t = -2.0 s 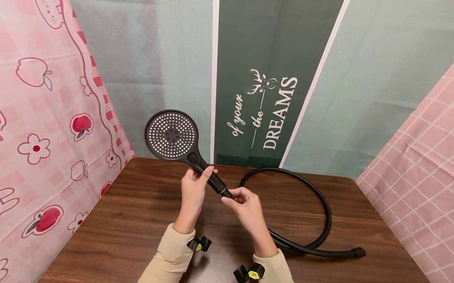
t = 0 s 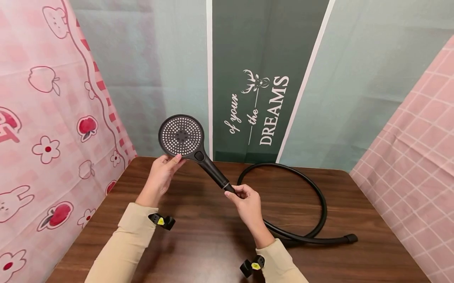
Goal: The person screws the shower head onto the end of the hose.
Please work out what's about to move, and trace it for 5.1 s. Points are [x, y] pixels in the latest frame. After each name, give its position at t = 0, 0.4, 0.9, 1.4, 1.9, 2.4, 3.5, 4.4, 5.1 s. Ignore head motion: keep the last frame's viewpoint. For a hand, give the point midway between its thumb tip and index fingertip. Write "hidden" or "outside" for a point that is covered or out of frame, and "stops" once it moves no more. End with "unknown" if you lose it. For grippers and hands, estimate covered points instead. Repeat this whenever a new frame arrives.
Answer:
black shower head: [191, 147] [194, 145] [195, 147] [194, 148] [192, 149] [192, 153] [193, 167] [191, 179] [191, 180]
left hand: [182, 153] [179, 147] [169, 128] [169, 125] [169, 125] [170, 131] [172, 150] [170, 164] [170, 166]
right hand: [231, 192] [233, 191] [235, 192] [233, 192] [231, 191] [229, 193] [227, 203] [224, 211] [224, 212]

